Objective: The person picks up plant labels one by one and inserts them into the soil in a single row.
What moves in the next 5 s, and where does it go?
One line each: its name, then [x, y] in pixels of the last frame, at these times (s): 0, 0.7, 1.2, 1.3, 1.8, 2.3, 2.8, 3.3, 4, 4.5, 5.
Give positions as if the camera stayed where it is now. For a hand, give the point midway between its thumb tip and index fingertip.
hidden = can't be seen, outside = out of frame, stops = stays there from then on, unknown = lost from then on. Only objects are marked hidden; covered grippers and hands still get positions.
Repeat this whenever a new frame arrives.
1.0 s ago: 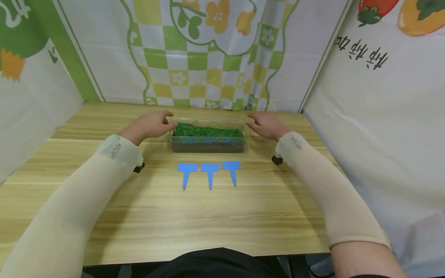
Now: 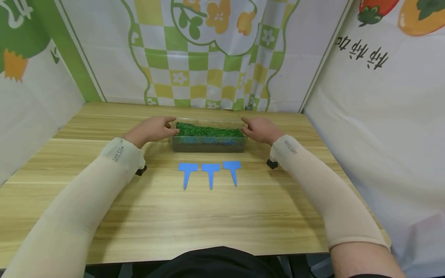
right hand: [234, 125] [235, 125] [236, 126] [235, 127] [236, 126] [236, 127] [236, 127] [235, 123] [230, 132] [225, 156] [222, 170]

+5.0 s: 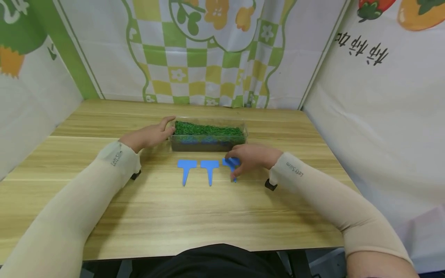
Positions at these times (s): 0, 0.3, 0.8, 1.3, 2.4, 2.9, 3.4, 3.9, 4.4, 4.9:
blue T-shaped plant label: [232, 166] [232, 166] [233, 165] [234, 162] [235, 118] [235, 120] [235, 122] [234, 126] stops
right hand: [221, 168] [221, 169] [222, 166] [222, 158] [229, 110] [227, 113] [226, 116] [224, 121] stops

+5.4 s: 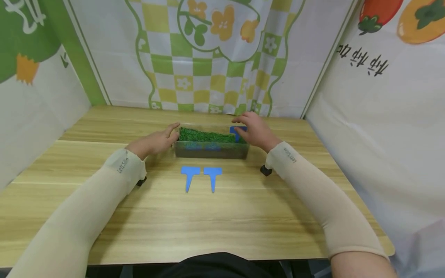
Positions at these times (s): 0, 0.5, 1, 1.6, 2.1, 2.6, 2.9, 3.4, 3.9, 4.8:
right hand: [226, 127] [221, 134] [214, 149] [208, 168] [207, 174] [208, 176] [209, 176] [203, 176] [201, 178] [202, 180]

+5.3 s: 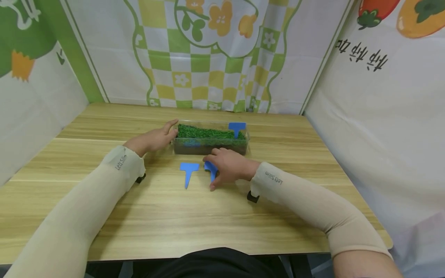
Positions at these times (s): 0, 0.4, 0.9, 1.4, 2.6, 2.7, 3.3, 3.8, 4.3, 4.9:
blue T-shaped plant label: [212, 171] [213, 170] [214, 170] [214, 163] [214, 124] [216, 123] stops
right hand: [200, 174] [201, 170] [203, 163] [205, 154] [208, 118] stops

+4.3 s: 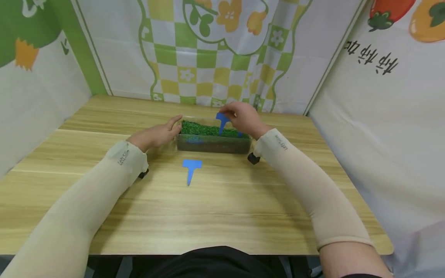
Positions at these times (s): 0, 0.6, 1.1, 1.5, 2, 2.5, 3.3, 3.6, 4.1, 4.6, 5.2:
right hand: [215, 115] [216, 115] [212, 121] [212, 122] [211, 123] [211, 123] [217, 119] [209, 129] [190, 157] [188, 163] [180, 169]

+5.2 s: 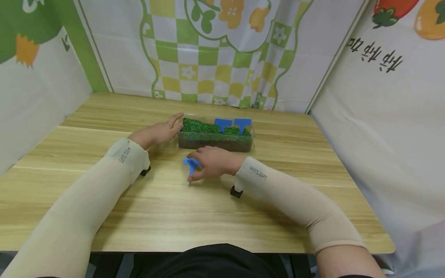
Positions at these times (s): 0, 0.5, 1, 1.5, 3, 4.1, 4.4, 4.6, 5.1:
blue T-shaped plant label: [193, 167] [192, 167] [192, 167] [197, 166] [197, 163] [195, 143] [196, 131] [199, 122] [203, 116]
right hand: [182, 167] [181, 171] [183, 171] [185, 169] [187, 162] [188, 133] [188, 123] [190, 114] [193, 107]

